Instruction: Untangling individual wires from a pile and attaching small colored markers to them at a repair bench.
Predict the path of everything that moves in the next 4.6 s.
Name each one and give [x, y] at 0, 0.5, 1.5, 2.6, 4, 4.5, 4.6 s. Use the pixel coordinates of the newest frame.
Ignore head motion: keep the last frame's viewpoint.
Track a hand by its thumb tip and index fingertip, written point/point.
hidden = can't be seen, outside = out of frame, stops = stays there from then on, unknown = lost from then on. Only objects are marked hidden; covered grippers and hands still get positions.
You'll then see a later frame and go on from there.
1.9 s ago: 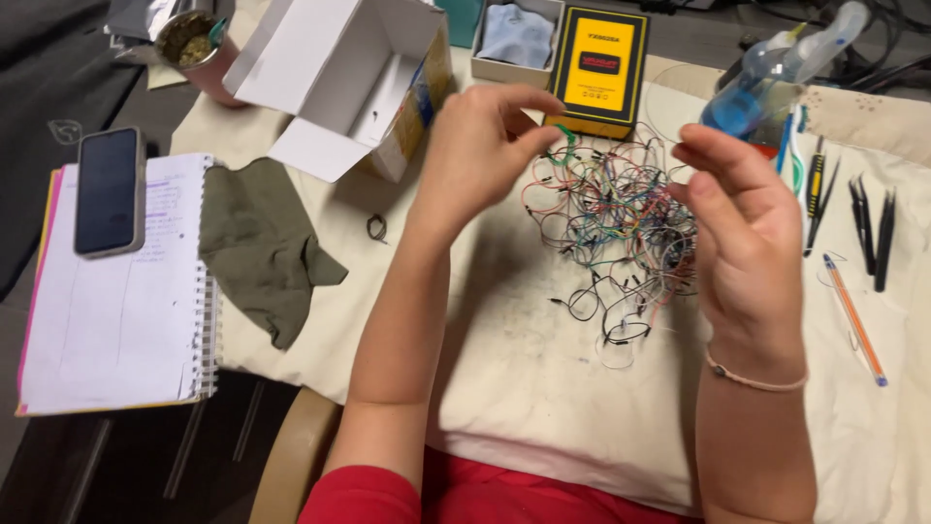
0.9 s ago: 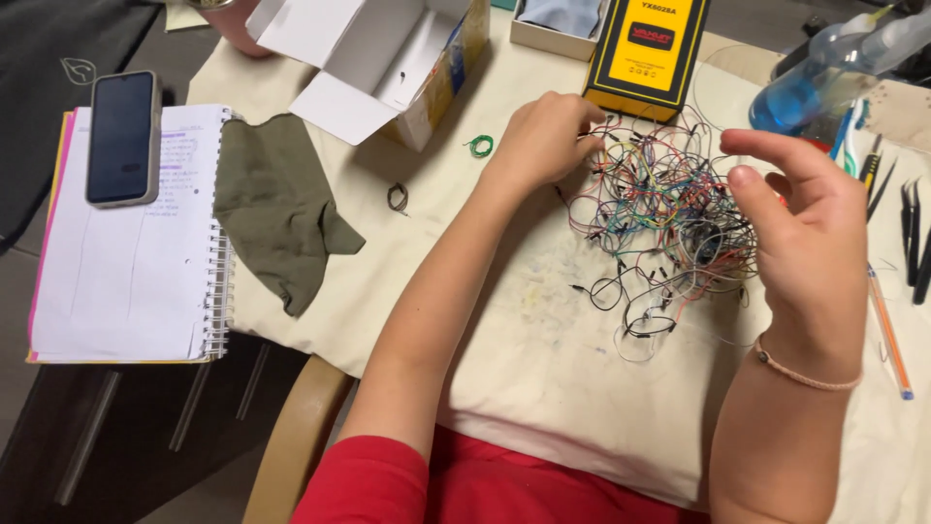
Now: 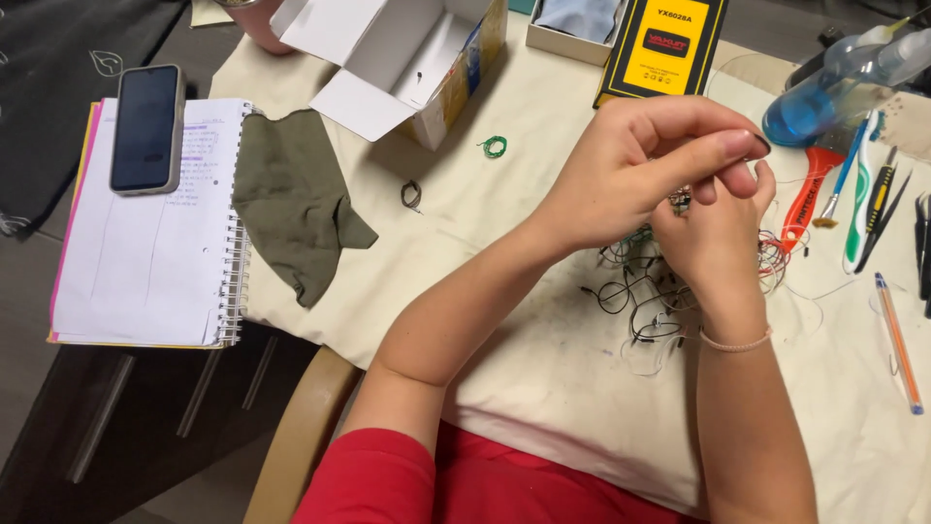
black jumper wire: [759, 146] [603, 80] [702, 133] [705, 238] [724, 120] [732, 177] [730, 205]
tangled pile of wires: [669, 259] [667, 228] [751, 227] stops
left hand: [740, 144]/[763, 151] [496, 19]/[533, 3] [723, 159]/[721, 192] [717, 223]/[725, 269] [703, 114]/[692, 149] [733, 168]/[713, 197] [736, 208]/[716, 250]
right hand: [665, 190]/[665, 139] [660, 180]/[672, 163] [687, 204]/[654, 215] [775, 187]/[784, 190] [810, 149]/[787, 161] [745, 176]/[758, 174] [740, 187]/[748, 181]

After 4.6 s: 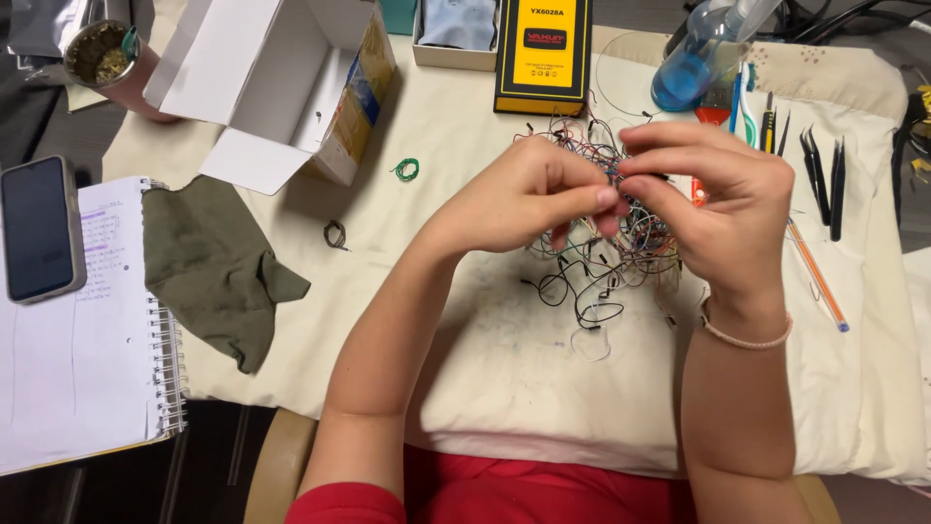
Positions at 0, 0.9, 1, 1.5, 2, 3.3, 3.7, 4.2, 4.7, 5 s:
black jumper wire: [617, 189] [601, 177] [597, 176] [591, 167] [604, 161] [611, 144] [605, 133] [627, 123] [637, 142] [629, 130]
left hand: [618, 193]/[615, 234] [610, 199]/[603, 203] [604, 197]/[598, 200] [589, 171]/[578, 155] [590, 161]/[591, 159] [590, 144]/[603, 142] [588, 119]/[599, 110] [613, 135]/[626, 126] [611, 139]/[617, 133] [603, 133]/[602, 133]
right hand: [624, 170]/[628, 162] [604, 180]/[612, 166] [603, 173]/[609, 161] [588, 184]/[599, 157] [630, 161]/[618, 126] [599, 156]/[622, 124] [612, 145]/[620, 142] [624, 138]/[635, 108] [651, 159]/[682, 115] [629, 139]/[660, 116]

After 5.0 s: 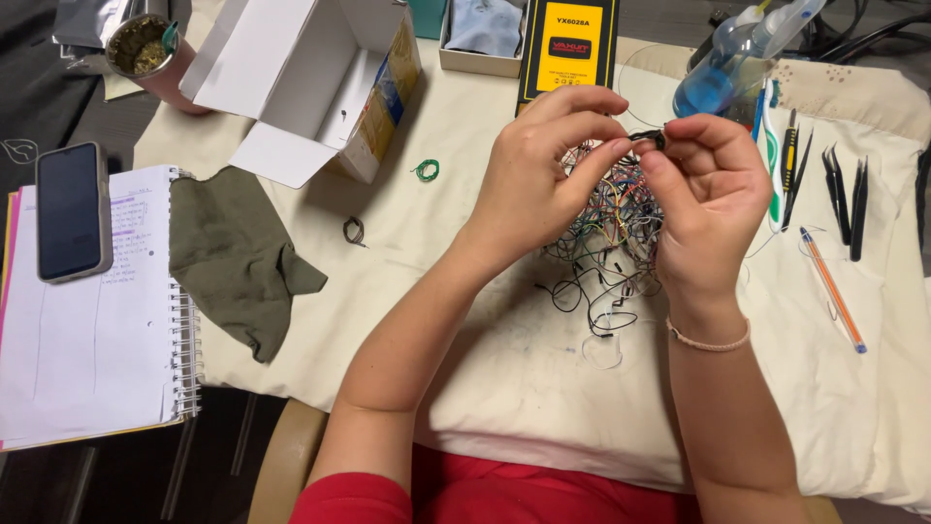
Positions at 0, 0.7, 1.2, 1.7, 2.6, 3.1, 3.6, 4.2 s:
black jumper wire: [647, 141] [541, 107] [495, 127] [492, 128] stops
red jumper wire: hidden hidden hidden hidden [644, 149] [763, 138] [705, 134] [637, 130]
tangled pile of wires: [612, 224] [612, 224] [612, 224] [612, 224] [630, 223] [634, 220] [609, 232] [609, 232]
left hand: [622, 143]/[620, 143] [527, 101]/[532, 103] [487, 117]/[478, 120] [545, 154]/[544, 158] [598, 166]/[601, 166] [574, 176]/[572, 183] [559, 163]/[565, 135] [642, 163]/[666, 160]
right hand: [646, 150]/[678, 129] [663, 142]/[661, 111] [682, 134]/[683, 106] [653, 144]/[649, 116] [692, 140]/[678, 146] outside/[890, 132] unknown

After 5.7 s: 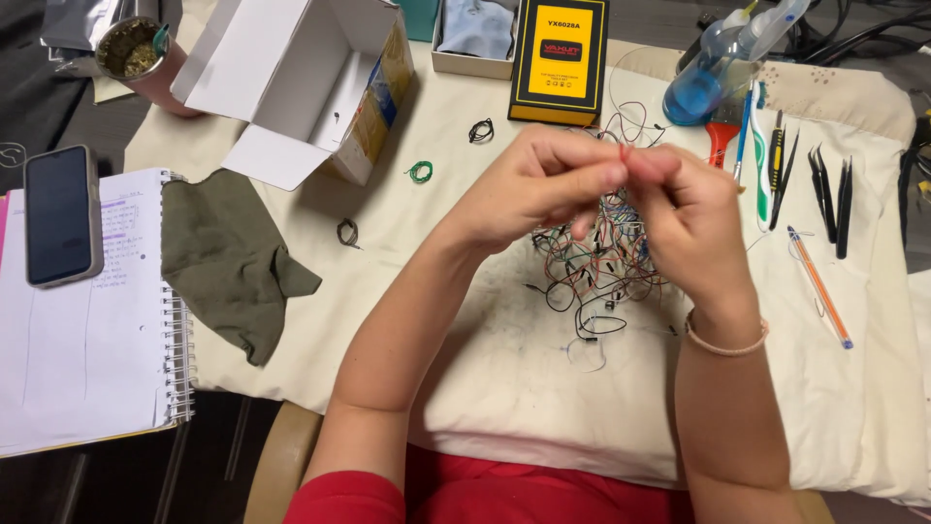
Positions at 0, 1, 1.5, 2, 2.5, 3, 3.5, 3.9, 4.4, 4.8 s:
red jumper wire: [626, 153] [607, 129] [615, 218] [638, 167] [633, 170] [632, 166] [623, 170] [611, 155] [624, 150] [628, 166]
left hand: [622, 177]/[653, 176] [613, 144]/[630, 129] [616, 231]/[622, 253] [636, 183]/[636, 170] [630, 167]/[630, 162] [628, 167]/[624, 169] [621, 159]/[633, 146] [605, 148]/[601, 157] [617, 150]/[626, 144] [621, 160]/[624, 156]
right hand: [628, 173]/[617, 178] [617, 176]/[614, 178] [620, 198]/[625, 198] [644, 153]/[648, 161] [640, 148]/[690, 133] [648, 155]/[635, 146] [643, 158]/[632, 162] [612, 166]/[621, 160] [620, 157]/[625, 154] [677, 148]/[682, 149]

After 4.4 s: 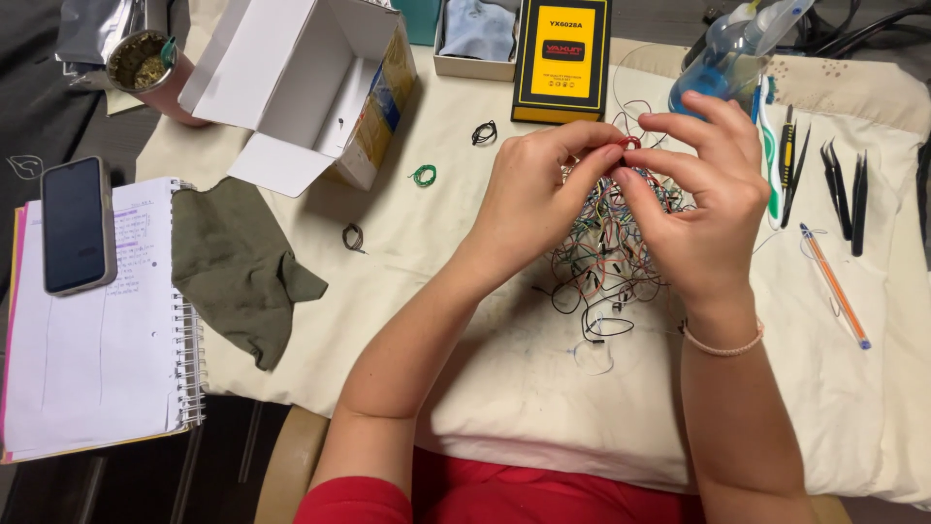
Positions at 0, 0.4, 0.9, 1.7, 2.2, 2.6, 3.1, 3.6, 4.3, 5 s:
red jumper wire: [623, 150] [627, 166] [633, 153] [637, 164] [638, 154] [639, 145] [631, 152] [604, 156] [444, 114] [437, 98]
left hand: [615, 150]/[625, 144] [619, 160]/[622, 156] [622, 149]/[620, 146] [625, 159]/[629, 155] [628, 148]/[639, 136] [623, 148]/[633, 139] [622, 151]/[624, 145] [595, 148]/[606, 139] [429, 124]/[442, 119] [417, 115]/[417, 114]
right hand: [619, 157]/[624, 154] [677, 147]/[682, 148] [649, 155]/[647, 134] [616, 181]/[622, 166] [663, 160]/[646, 167] [637, 148]/[644, 144] [657, 135]/[683, 139] [631, 157]/[625, 149] [625, 154]/[616, 148] [641, 151]/[632, 145]

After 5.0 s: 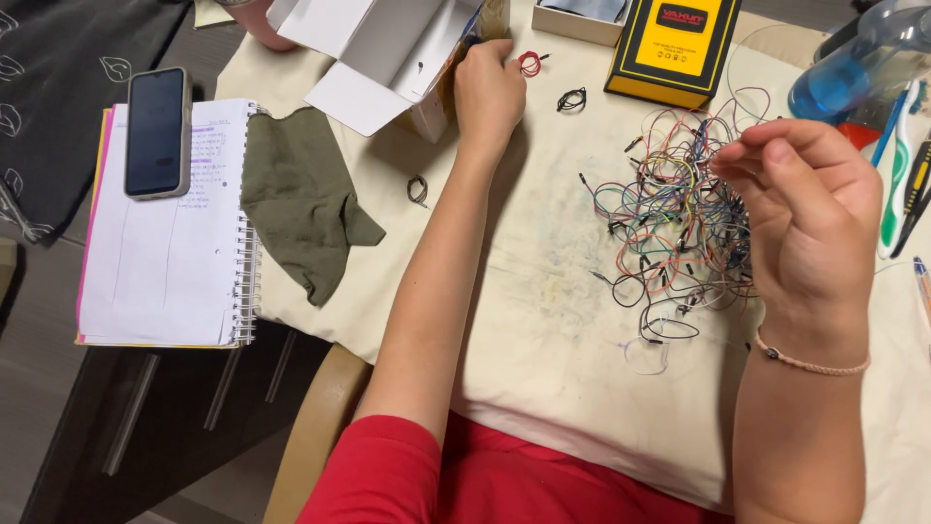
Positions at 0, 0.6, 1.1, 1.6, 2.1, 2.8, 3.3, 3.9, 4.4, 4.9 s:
teal-green jumper wire: hidden hidden hidden [770, 142] [920, 124] [902, 150] [903, 128] [707, 53] [781, 251] [781, 180]
tangled pile of wires: [681, 215] [681, 215] [681, 215] [759, 230] [750, 220] [739, 228] [762, 209] stops
left hand: [503, 71]/[504, 70] [503, 107]/[522, 96] [555, 115]/[543, 85] [749, 173]/[751, 174] [722, 148]/[718, 160] [790, 205]/[744, 131] [753, 192]/[743, 217] [697, 80]/[728, 37] [766, 268]/[794, 274] [764, 193]/[785, 200]
right hand: [768, 143]/[756, 136] [806, 132]/[801, 124] [747, 164]/[767, 140] [815, 128]/[824, 124] outside outside outside [753, 220]/[757, 208] outside/[897, 181] [799, 176]/[798, 191]

